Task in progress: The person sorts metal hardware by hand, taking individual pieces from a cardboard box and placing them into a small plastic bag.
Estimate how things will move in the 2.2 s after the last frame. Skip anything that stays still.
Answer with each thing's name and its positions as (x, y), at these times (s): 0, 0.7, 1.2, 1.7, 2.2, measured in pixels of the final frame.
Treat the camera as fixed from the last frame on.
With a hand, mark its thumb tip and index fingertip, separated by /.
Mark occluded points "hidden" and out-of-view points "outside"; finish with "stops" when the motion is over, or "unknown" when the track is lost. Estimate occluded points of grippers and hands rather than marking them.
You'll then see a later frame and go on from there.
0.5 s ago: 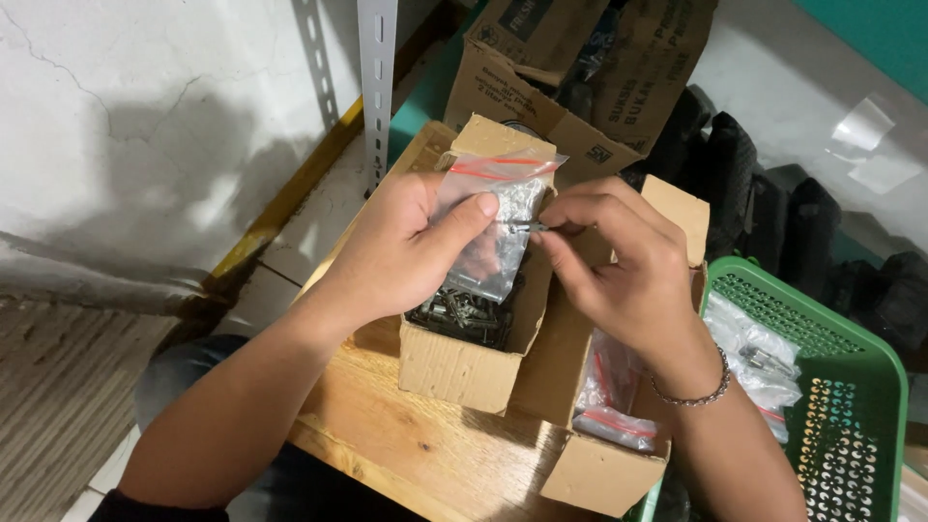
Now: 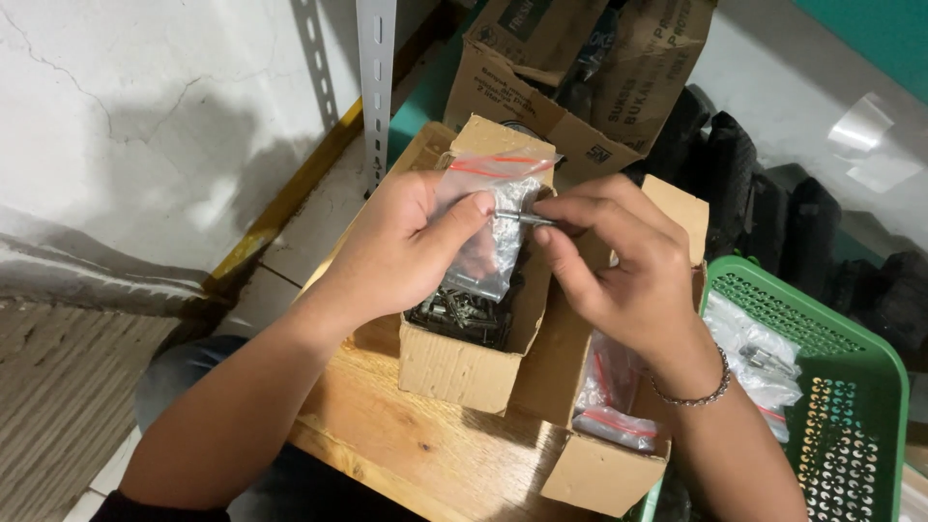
small clear zip bag with red seal: (490, 218) (487, 209) (492, 234) (504, 261) (498, 254)
slim metal hardware pin: (523, 218) (539, 211) (563, 197) (531, 223) hidden
left hand: (484, 208)/(494, 238) (475, 181)/(503, 198) (499, 224)/(522, 210) (514, 244)/(533, 248) (503, 223)/(514, 248)
right hand: (542, 236)/(541, 212) (553, 222)/(559, 205) (592, 202)/(592, 189) (549, 231)/(548, 215) (522, 250)/(517, 206)

